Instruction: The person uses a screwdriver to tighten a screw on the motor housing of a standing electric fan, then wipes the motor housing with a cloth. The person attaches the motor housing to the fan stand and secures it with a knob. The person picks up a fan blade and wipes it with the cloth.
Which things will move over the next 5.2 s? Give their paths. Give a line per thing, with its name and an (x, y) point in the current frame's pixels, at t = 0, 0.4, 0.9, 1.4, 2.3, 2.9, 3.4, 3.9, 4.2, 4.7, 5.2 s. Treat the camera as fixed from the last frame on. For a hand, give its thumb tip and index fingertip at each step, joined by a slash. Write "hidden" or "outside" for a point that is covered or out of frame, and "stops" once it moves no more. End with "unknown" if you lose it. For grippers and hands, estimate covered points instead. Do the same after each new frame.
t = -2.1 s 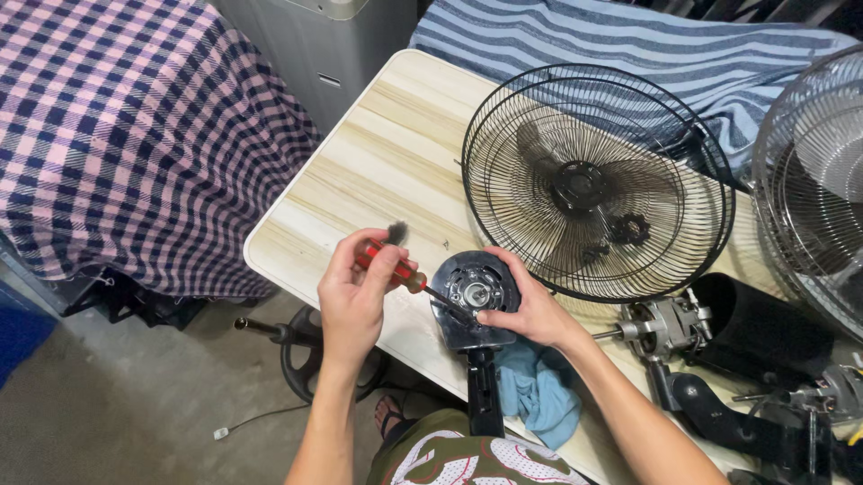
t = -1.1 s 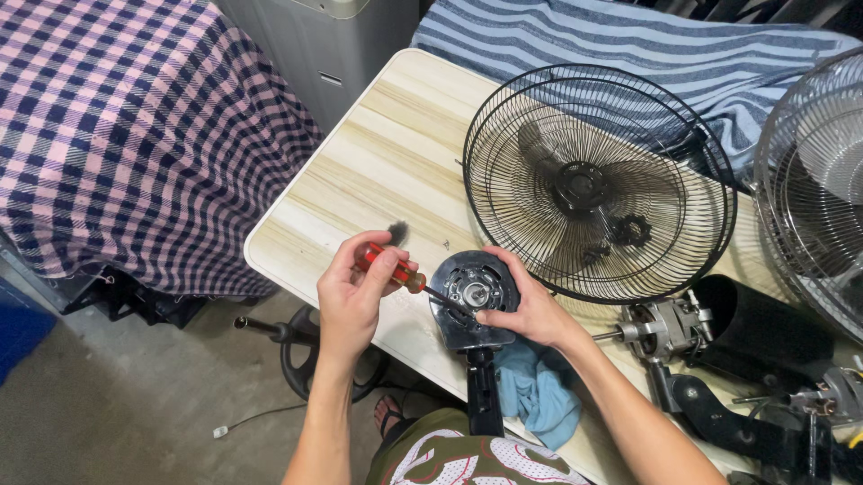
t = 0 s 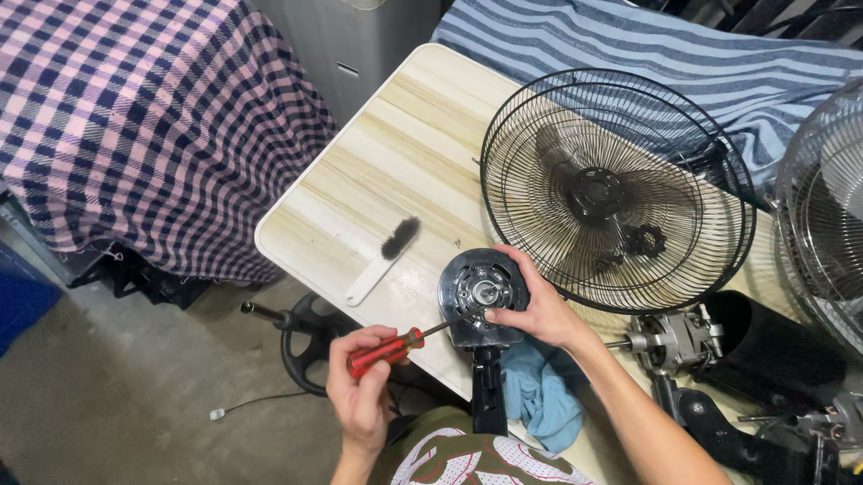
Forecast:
red-handled screwdriver: (399, 346) (399, 322) (395, 318) (393, 303) (448, 304) (511, 297) (532, 298) (537, 287) (539, 292) (541, 292) (530, 285)
left hand: (379, 362)/(372, 340) (380, 327)/(371, 312) (374, 315)/(368, 303) (370, 303)/(369, 287) (468, 313)/(460, 286) (514, 309)/(536, 271) (536, 304)/(553, 282) (540, 305)/(558, 277) (538, 296)/(555, 285) (539, 297)/(558, 286) (527, 293)/(552, 278)
right hand: (488, 317)/(494, 248) (487, 319)/(494, 249) (486, 319)/(492, 249) (487, 319)/(492, 248) (490, 315)/(493, 247) (499, 323)/(499, 254) (500, 322)/(497, 294) (498, 326)/(497, 297) (498, 325)/(491, 284) (496, 324)/(493, 287) (496, 325)/(496, 278)

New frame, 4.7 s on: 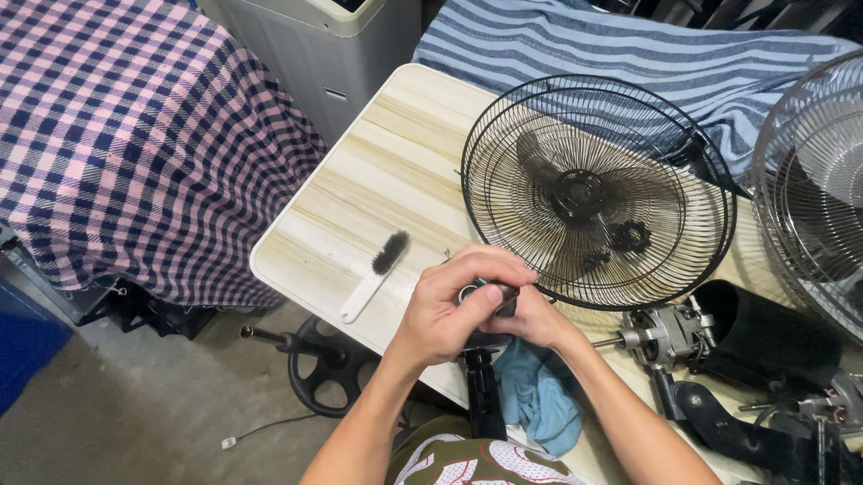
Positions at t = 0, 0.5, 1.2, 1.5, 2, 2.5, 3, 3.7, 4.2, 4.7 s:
red-handled screwdriver: (504, 290) (495, 283) (482, 281) (496, 290) (488, 290) (487, 285) (489, 279) (487, 273) (485, 308) (455, 311)
left hand: (503, 294)/(520, 282) (493, 291)/(515, 276) (503, 293)/(499, 269) (513, 304)/(508, 276) (508, 307)/(505, 281) (496, 289)/(506, 282) (499, 285)/(511, 270) (503, 280)/(495, 258) (526, 320)/(498, 319) (502, 318)/(463, 300)
right hand: (482, 327)/(478, 291) (483, 328)/(481, 283) (483, 328)/(481, 262) (485, 330)/(485, 261) (485, 324)/(483, 261) (481, 328)/(479, 271) (484, 328)/(480, 280) (481, 326)/(483, 258) stops

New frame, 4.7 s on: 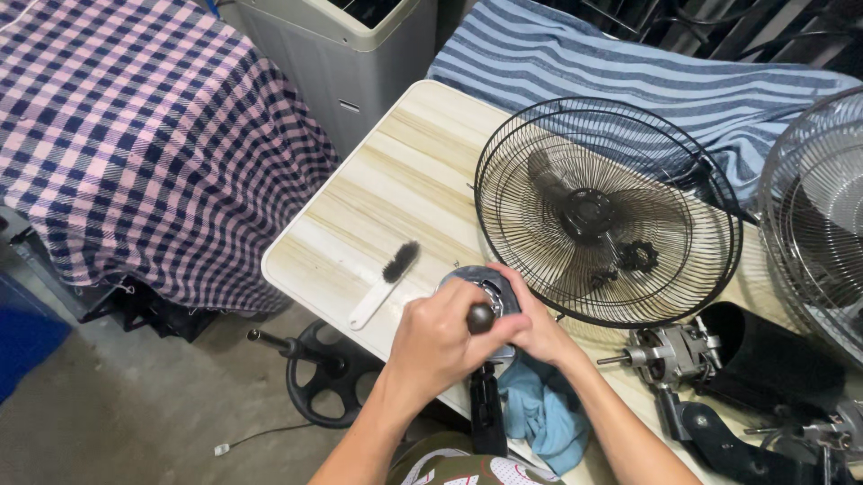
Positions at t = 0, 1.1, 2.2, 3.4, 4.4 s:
red-handled screwdriver: (480, 317) (411, 253) (359, 304) (375, 306) (379, 322)
left hand: (527, 324)/(488, 306) (422, 257)/(411, 244) (347, 290)/(346, 289) (369, 299)/(363, 293) (376, 324)/(370, 309)
right hand: (487, 333)/(491, 264) (477, 339)/(504, 277) (469, 320)/(482, 266) stops

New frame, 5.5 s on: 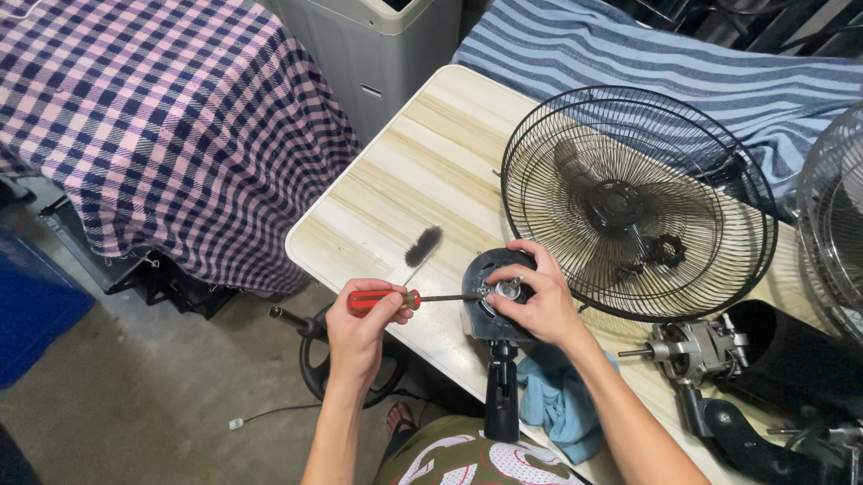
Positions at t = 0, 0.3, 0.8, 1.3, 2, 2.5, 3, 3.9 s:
red-handled screwdriver: (401, 300) (405, 296) (399, 291) (414, 295) (443, 287) (446, 277) (465, 282) (506, 254)
left hand: (394, 296)/(388, 286) (397, 290)/(392, 280) (392, 287)/(386, 277) (413, 293)/(404, 282) (471, 288)/(448, 272) (477, 274)/(449, 265) (493, 282)/(472, 268) (514, 269)/(531, 222)

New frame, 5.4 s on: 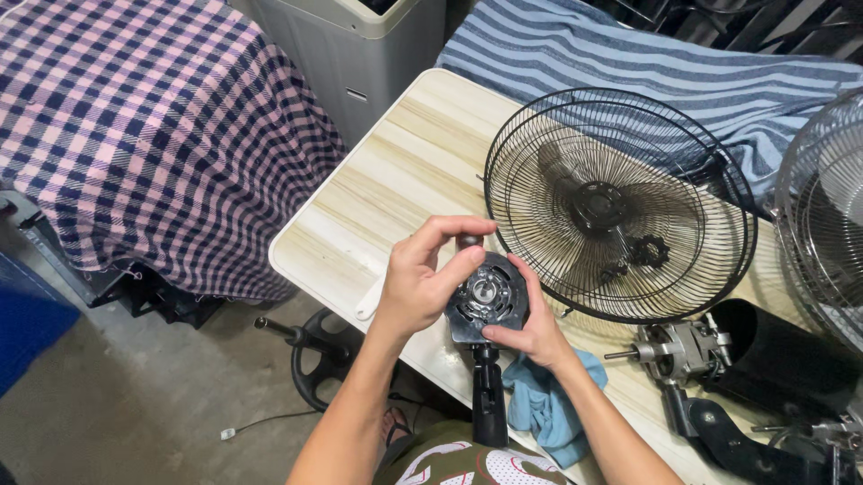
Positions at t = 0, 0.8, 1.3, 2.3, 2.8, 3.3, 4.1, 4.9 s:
red-handled screwdriver: (469, 244) (464, 245) (469, 245) (476, 233) (467, 234) (465, 248) (461, 242) (474, 264)
left hand: (480, 250)/(482, 225) (473, 246)/(470, 224) (472, 241)/(471, 222) (478, 236)/(473, 214) (471, 239)/(470, 222) (476, 250)/(462, 229) (475, 244)/(463, 222) (460, 240)/(478, 256)
right hand: (486, 334)/(511, 256) (516, 282)/(509, 260) stops

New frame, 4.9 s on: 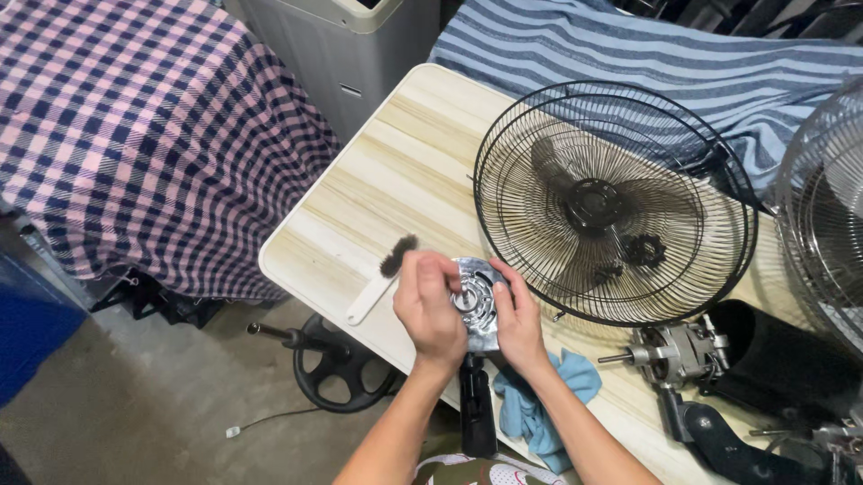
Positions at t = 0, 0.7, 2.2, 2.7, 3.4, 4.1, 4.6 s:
red-handled screwdriver: (446, 279) (448, 272) (380, 259) (385, 255) (395, 285) (443, 303) (442, 308)
black fan motor housing with neck: (472, 307) (479, 308) (479, 321) (476, 324) (464, 311) (469, 306) (470, 306)
left hand: (430, 255)/(451, 270) (437, 263)/(459, 268) (388, 249)/(384, 250) (392, 243)/(390, 244) (395, 271)/(398, 268) (469, 297)/(451, 286) (469, 303)/(452, 289)
right hand: (498, 285)/(492, 262) (502, 285)/(494, 265) (524, 298)/(514, 282) (520, 300)/(509, 285) (497, 331)/(491, 283) (496, 308)/(496, 285) (496, 300)/(493, 286)

